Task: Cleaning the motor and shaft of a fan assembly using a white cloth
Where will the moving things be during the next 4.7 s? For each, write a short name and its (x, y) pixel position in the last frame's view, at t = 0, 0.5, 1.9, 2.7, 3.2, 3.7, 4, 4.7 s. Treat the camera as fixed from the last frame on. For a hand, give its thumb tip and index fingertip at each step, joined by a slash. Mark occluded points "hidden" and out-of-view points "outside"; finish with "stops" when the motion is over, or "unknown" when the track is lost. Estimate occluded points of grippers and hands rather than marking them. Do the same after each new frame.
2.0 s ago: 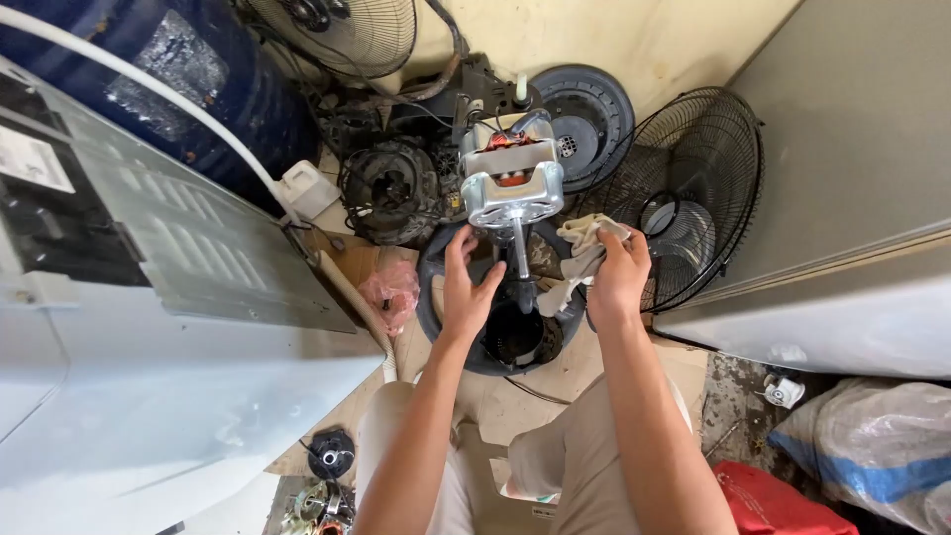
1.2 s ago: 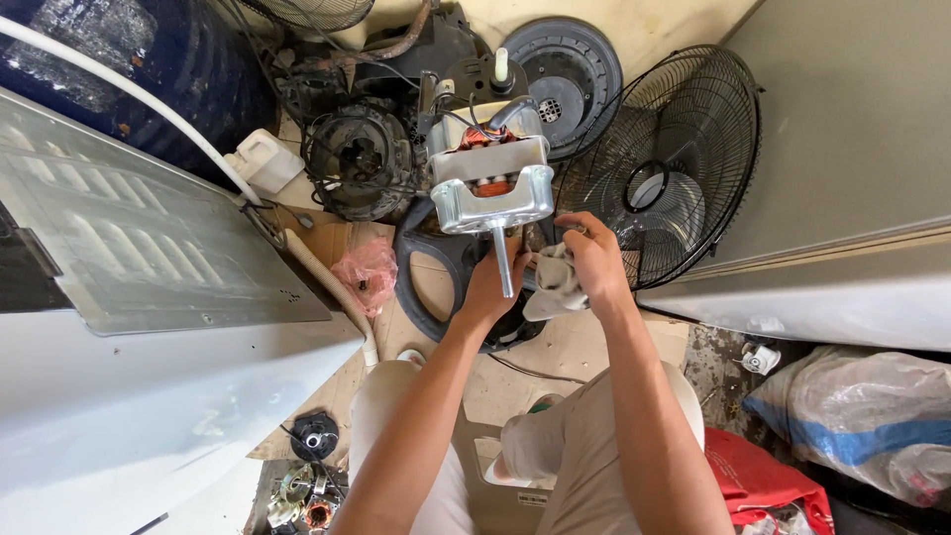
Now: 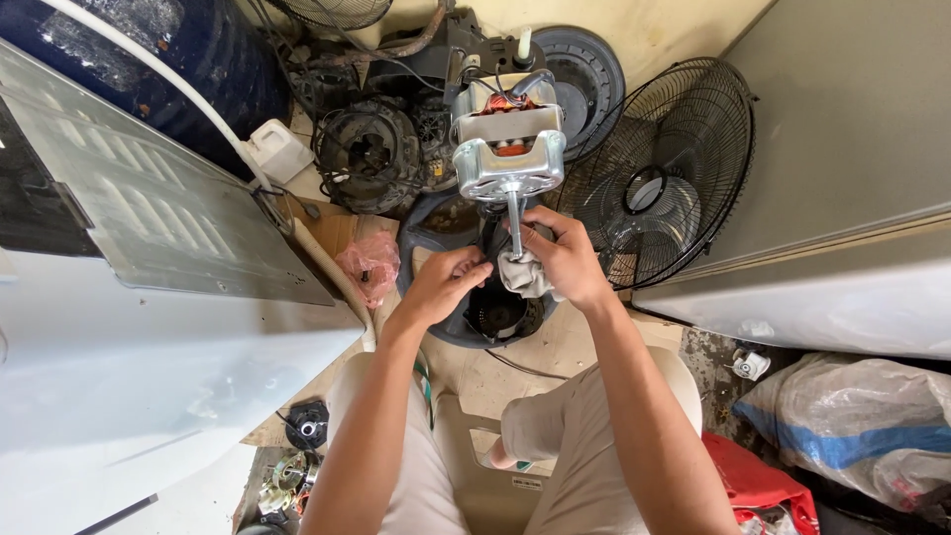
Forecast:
white cloth: (522, 272) (565, 218) (540, 215) (540, 212) (554, 236) (542, 233) stops
standing fan with exposed motor: (507, 143) (513, 146) (511, 159) (521, 145) (528, 150) (516, 146) stops
left hand: (490, 273)/(486, 276) (556, 266)/(555, 289) (516, 250)/(533, 233) (522, 244)/(541, 258) (550, 257)/(560, 278) (535, 255)/(544, 281) (527, 248)/(538, 270) (536, 251)/(545, 276)
right hand: (513, 225)/(507, 236) (577, 225)/(558, 198) (519, 209)/(544, 228) (531, 218)/(527, 223) (570, 170)/(552, 183) (559, 199)/(535, 208) (574, 204)/(533, 170) (540, 239)/(536, 230)

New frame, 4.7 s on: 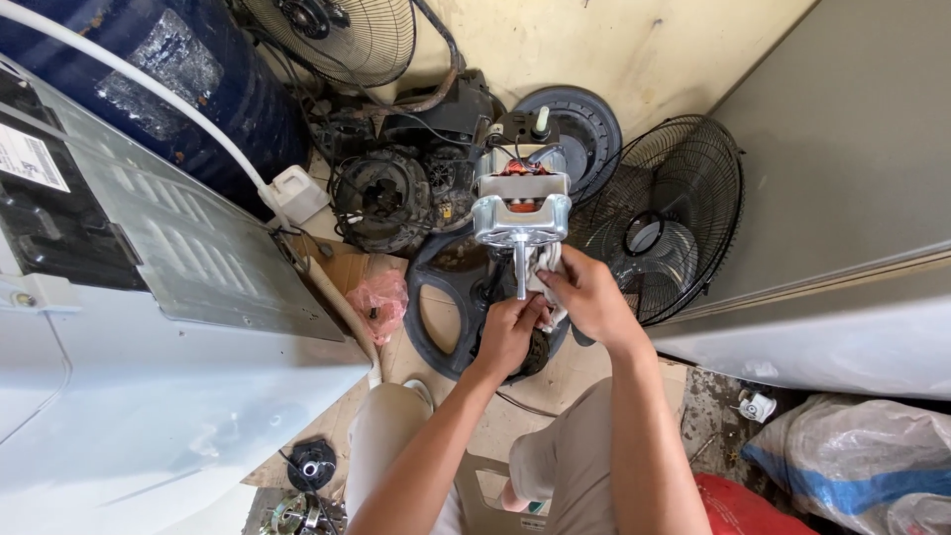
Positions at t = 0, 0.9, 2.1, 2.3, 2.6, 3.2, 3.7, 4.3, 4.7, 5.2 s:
white cloth: (545, 276) (547, 285) (603, 253) (548, 287) (542, 290) (511, 251) (505, 262) (527, 300) (528, 264) (495, 329)
standing fan with exposed motor: (523, 198) (514, 193) (525, 186) (522, 186) (518, 187) (513, 190) (535, 188) (540, 189) (543, 189) (557, 201)
left hand: (540, 292)/(549, 316) (544, 305)/(544, 293) (510, 290)/(505, 282) (513, 294)/(511, 286) (504, 289)/(497, 284) (502, 254)/(479, 228) (509, 253)/(486, 226) (520, 255)/(489, 225) (524, 255)/(495, 226) (515, 268)/(500, 232)
right hand: (545, 281)/(541, 273) (553, 290)/(549, 270) (612, 253)/(607, 239) (542, 284)/(541, 277) (554, 280)/(541, 252) (512, 260)/(512, 246) (512, 274)/(509, 252) (540, 281)/(530, 281) (515, 256)/(526, 253) (512, 272)/(512, 261)

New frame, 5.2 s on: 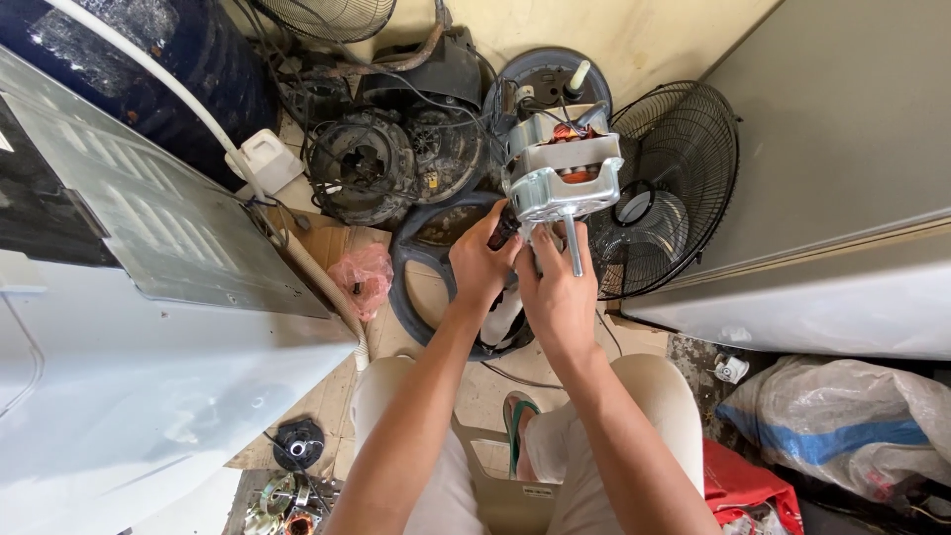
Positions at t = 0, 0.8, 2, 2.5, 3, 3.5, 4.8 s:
white cloth: (508, 302) (474, 254) (513, 267) (518, 306) (574, 234) (591, 239) (480, 259)
standing fan with exposed motor: (563, 165) (575, 153) (551, 144) (507, 146) (496, 173) (462, 241) (361, 281)
left hand: (517, 236)/(501, 198) (528, 228)/(520, 197) (528, 220)/(494, 188) (520, 213)/(489, 199) (507, 218)/(493, 212) (485, 244)/(467, 213) (444, 262)/(424, 240)
right hand: (527, 240)/(527, 228) (470, 270)/(470, 254) (535, 230)/(539, 211) (524, 246)/(534, 212) (573, 238)/(566, 222) (585, 249)/(580, 239) (462, 271)/(471, 253)

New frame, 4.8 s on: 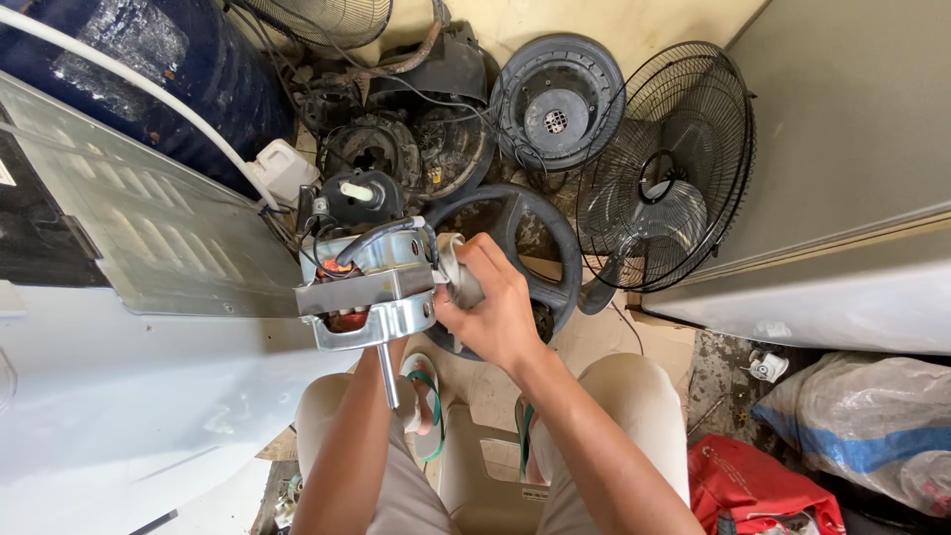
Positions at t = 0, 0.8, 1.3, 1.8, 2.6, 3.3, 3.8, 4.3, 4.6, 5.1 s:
white cloth: (458, 272) (454, 282) (436, 242) (407, 249) (419, 252) hidden hidden hidden (467, 209) (472, 224)
standing fan with exposed motor: (369, 287) (361, 276) (311, 272) (319, 279) (311, 276) (331, 282) (398, 174) (393, 142) (401, 142) (397, 134)
left hand: (450, 266)/(429, 244) (454, 279)/(446, 264) (426, 297)/(424, 286) (434, 303)/(431, 296) (420, 306)/(420, 299) (436, 303)/(445, 291) (444, 243)/(411, 223) (441, 217)/(426, 190) (420, 195)/(395, 165) (405, 194)/(393, 159)
right hand: (441, 284)/(447, 266) (439, 281)/(433, 279) (436, 253)/(416, 244) (415, 236)/(395, 244) (416, 228)/(387, 238) (367, 243)/(344, 230) (464, 150)/(451, 150) (469, 134)/(439, 136) (472, 139)/(438, 123) (475, 176)/(463, 193)

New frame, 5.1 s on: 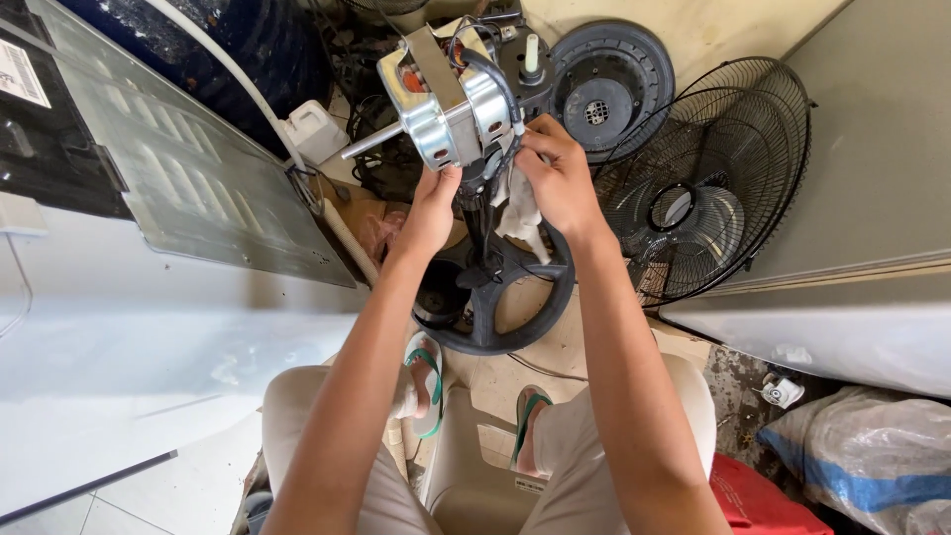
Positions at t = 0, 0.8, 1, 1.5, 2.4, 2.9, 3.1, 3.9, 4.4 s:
white cloth: (519, 201) (521, 203) (516, 207) (513, 208) (508, 195) (523, 212) (520, 198) (533, 179) (500, 216)
standing fan with exposed motor: (450, 101) (468, 98) (471, 100) (469, 104) (464, 110) (466, 110) (463, 108) (449, 98) (458, 102)
left hand: (450, 163)/(441, 127) (458, 172)/(456, 133) (459, 176)/(472, 150) (454, 175)/(464, 151) (450, 176)/(451, 149) (455, 168)/(457, 137) (453, 172)/(456, 139) (406, 196)/(454, 166) (397, 194)/(438, 165)
right hand: (529, 151)/(514, 167) (527, 176)/(503, 166) (526, 155)/(510, 139) (522, 142)/(513, 154) (520, 156)/(499, 138) (536, 145)/(507, 128) (532, 150)/(505, 136) (544, 154)/(528, 150) (511, 174)/(516, 148)

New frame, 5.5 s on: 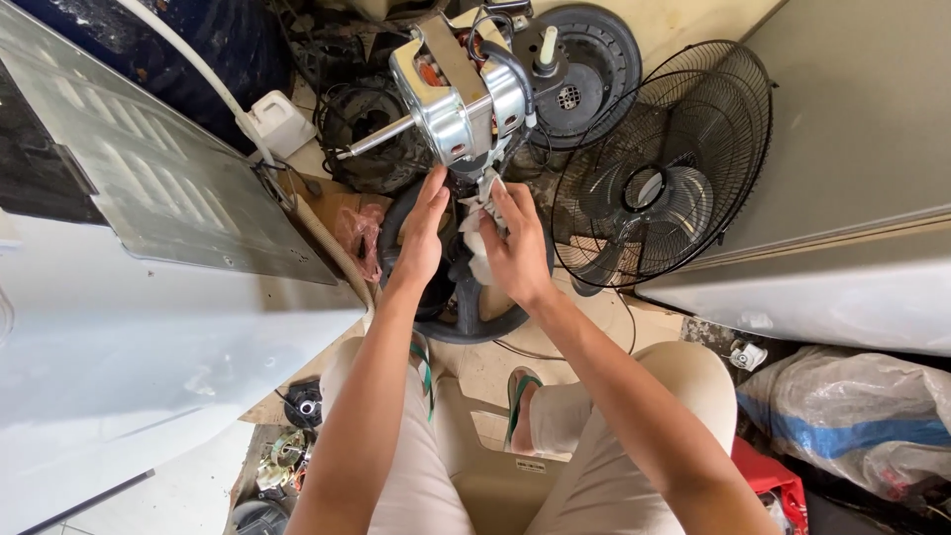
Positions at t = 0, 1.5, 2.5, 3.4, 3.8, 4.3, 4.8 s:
white cloth: (480, 226) (487, 230) (487, 219) (475, 207) (479, 196) (484, 205) (576, 150)
standing fan with exposed motor: (462, 92) (470, 112) (497, 108) (474, 117) (468, 111) (462, 112) (457, 99)
left hand: (442, 189)/(440, 160) (459, 203)/(459, 168) (467, 202)/(466, 161) (477, 205)/(470, 158) (471, 197)/(464, 156) (470, 203)/(458, 160) (437, 206)/(330, 154)
right hand: (488, 209)/(490, 177) (496, 216)/(494, 173) (500, 217)/(480, 193) (500, 238)/(483, 179) (494, 228)/(489, 171) (511, 212)/(489, 172) (608, 157)/(607, 100)

